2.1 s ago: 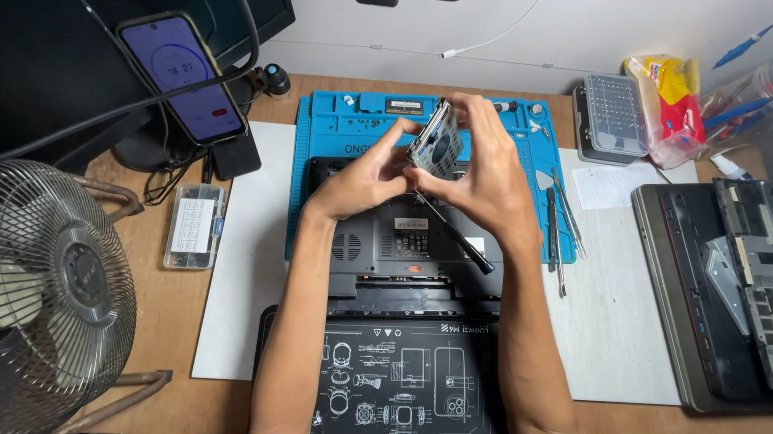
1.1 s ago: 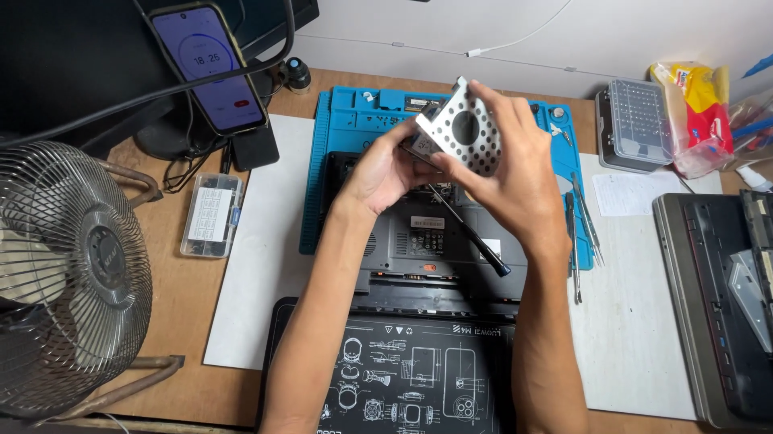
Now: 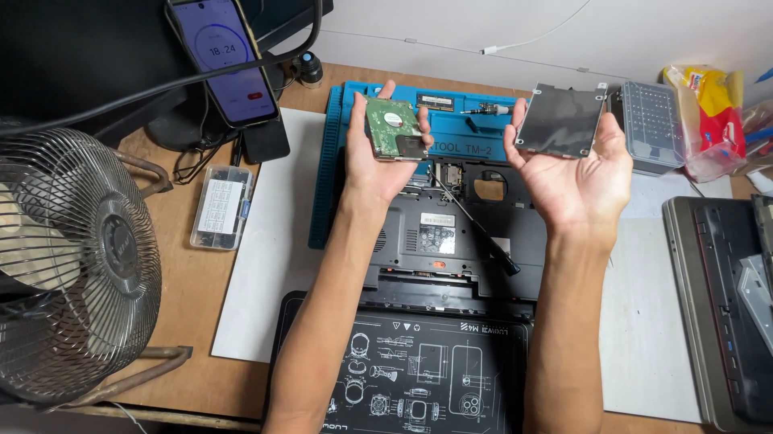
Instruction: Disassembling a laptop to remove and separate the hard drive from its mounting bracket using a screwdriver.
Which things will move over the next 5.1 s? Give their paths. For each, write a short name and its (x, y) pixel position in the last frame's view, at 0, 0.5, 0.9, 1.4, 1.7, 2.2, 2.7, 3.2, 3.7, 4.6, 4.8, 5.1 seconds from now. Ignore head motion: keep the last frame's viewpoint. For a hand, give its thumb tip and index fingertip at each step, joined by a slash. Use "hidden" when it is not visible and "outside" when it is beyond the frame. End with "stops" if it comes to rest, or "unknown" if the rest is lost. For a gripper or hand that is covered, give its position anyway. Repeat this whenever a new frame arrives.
perforated metal drive bracket: (560, 121) (498, 92) (458, 128) (453, 130) (454, 129) (453, 128) (456, 128) (467, 127) (462, 127) (455, 132) (428, 129) (406, 131)
laptop hard drive: (394, 129) (412, 133) (421, 127) (431, 125) (431, 125) hidden hidden hidden hidden hidden hidden hidden
left hand: (360, 94)/(393, 78) (361, 114)/(406, 98) (393, 100)/(435, 85) (409, 95)/(451, 79) (412, 94)/(452, 78) (416, 96)/(454, 80) (418, 95)/(457, 78) (447, 101)/(477, 70) (462, 118)/(474, 71) (459, 122)/(462, 99) (432, 119)/(417, 76) (404, 117)/(378, 46)
right hand: (603, 112)/(576, 93) (489, 114)/(513, 81) (442, 150)/(462, 113) (438, 150)/(456, 115) (438, 148)/(456, 114) (435, 149)/(455, 118) (433, 156)/(459, 116) (430, 157)/(478, 111) (472, 144)/(499, 90) (464, 147)/(496, 91) (457, 194)/(473, 168) (472, 231)/(487, 226)

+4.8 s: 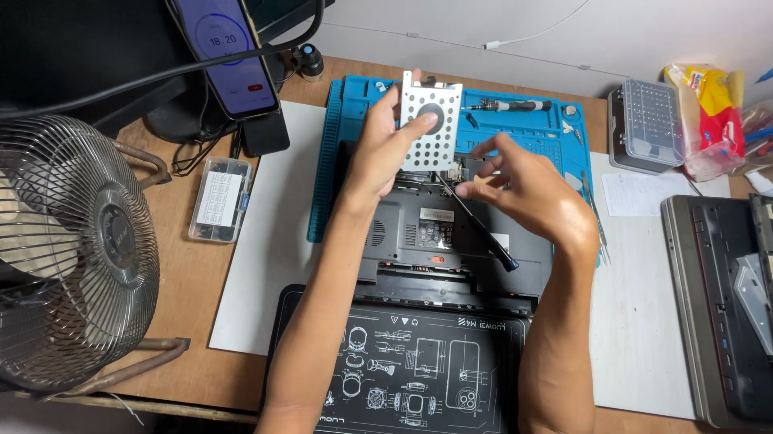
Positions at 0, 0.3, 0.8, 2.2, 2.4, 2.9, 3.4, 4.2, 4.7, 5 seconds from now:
perforated metal drive bracket: (429, 124) (407, 126) (396, 123) (429, 141) (429, 143) (429, 145) (430, 151) (432, 155) stops
black screwdriver with blue cap: (481, 229) (485, 231) (491, 202) (504, 152) (503, 148) (509, 147) (598, 122) (583, 116) stops
left hand: (433, 114)/(419, 71) (405, 111)/(381, 39) (391, 105)/(411, 101) (444, 120)/(439, 132) (442, 120)/(437, 133) (442, 124)/(435, 136) (448, 133)/(442, 139) (452, 145)/(447, 143) stops
right hand: (457, 189)/(473, 164) (471, 227)/(486, 223) (487, 200)/(488, 202) (521, 173)/(525, 149) (520, 165)/(530, 144) (530, 159)/(544, 146) (641, 100)/(691, 92) (624, 91)/(663, 89) (636, 90)/(672, 86) (635, 89)/(675, 86)

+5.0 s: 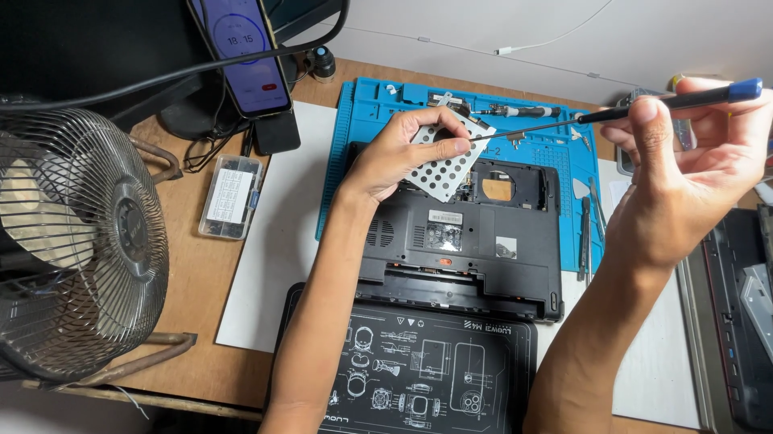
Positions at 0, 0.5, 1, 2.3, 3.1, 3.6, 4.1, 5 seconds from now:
perforated metal drive bracket: (447, 157) (449, 154) (447, 157) (449, 161) (448, 162) (448, 164) (448, 164) (463, 170)
black screwdriver with blue cap: (603, 115) (617, 118) (579, 119) (577, 124) (575, 129) (574, 121) (575, 129) (597, 120)
left hand: (468, 145)/(465, 144) (465, 138)/(483, 105) (463, 145)/(483, 105) (462, 154)/(488, 111) (460, 150)/(486, 125) (462, 150)/(485, 138) (460, 150)/(484, 141) (487, 168)/(499, 147)
right hand: (649, 93)/(688, 91) (677, 108)/outside (614, 103)/(698, 99) (631, 101)/(697, 96) (618, 98)/(694, 109) (627, 95)/(692, 90) (609, 94)/(693, 105) (636, 91)/(739, 83)

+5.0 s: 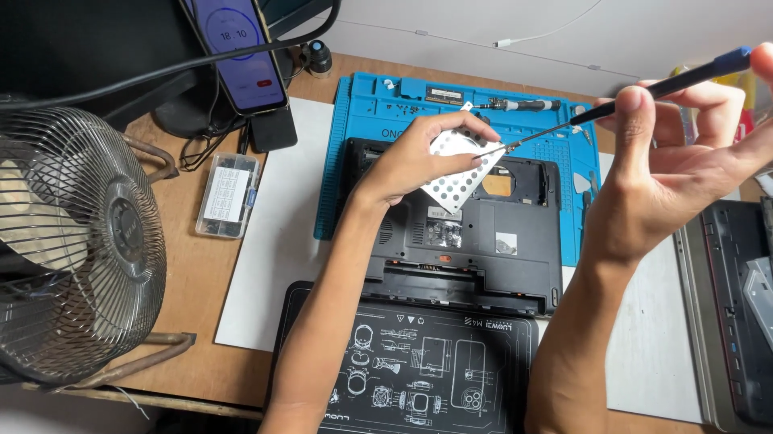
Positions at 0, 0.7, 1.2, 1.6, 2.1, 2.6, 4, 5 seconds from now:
perforated metal drive bracket: (460, 165) (474, 180) (474, 194) (478, 209) (472, 200) (463, 167) (453, 156) (452, 135)
black screwdriver with blue cap: (597, 112) (575, 133) (567, 140) (555, 152) (581, 163) (648, 118) (600, 115) (608, 117)
left hand: (485, 163)/(497, 142) (507, 190)/(506, 186) (506, 198)/(496, 199) (504, 219)/(495, 218) (495, 202)/(493, 205) (483, 162)/(487, 159) (479, 149)/(470, 152) (442, 133)/(431, 71)
right hand: (637, 82)/(744, 72) (600, 87)/(672, 56) (590, 94)/(653, 47) (568, 106)/(613, 50) (603, 113)/(650, 49) (757, 112)/(756, 87) (656, 93)/(691, 106) (681, 101)/(690, 94)

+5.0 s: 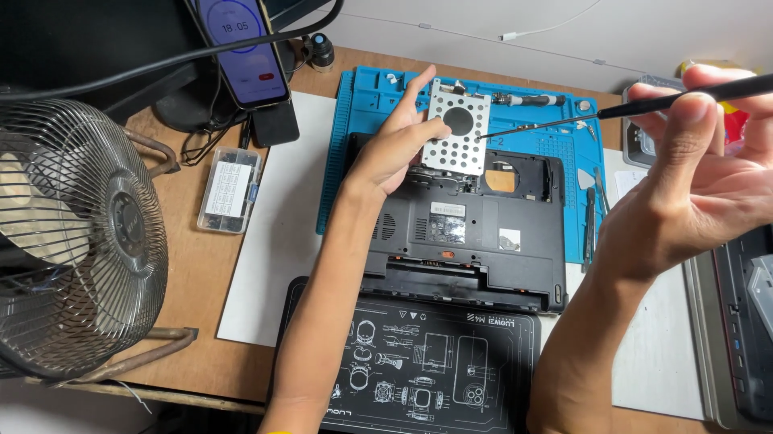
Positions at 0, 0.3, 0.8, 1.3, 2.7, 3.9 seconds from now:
perforated metal drive bracket: (457, 130) (462, 115) (478, 123) (478, 124) (473, 174) (467, 185)
black screwdriver with blue cap: (620, 111) (617, 111) (601, 115) (591, 117) (621, 117) (574, 130)
left hand: (447, 128)/(436, 66) (454, 116)/(451, 86) (468, 126)/(438, 88) (468, 126)/(437, 88) (484, 143)/(482, 119) (490, 151)/(482, 149)
right hand: (696, 95)/(705, 88) (695, 93)/(708, 93) (657, 101)/(742, 93) (646, 102)/(772, 86) (694, 110)/(723, 94) (618, 105)/(702, 119)

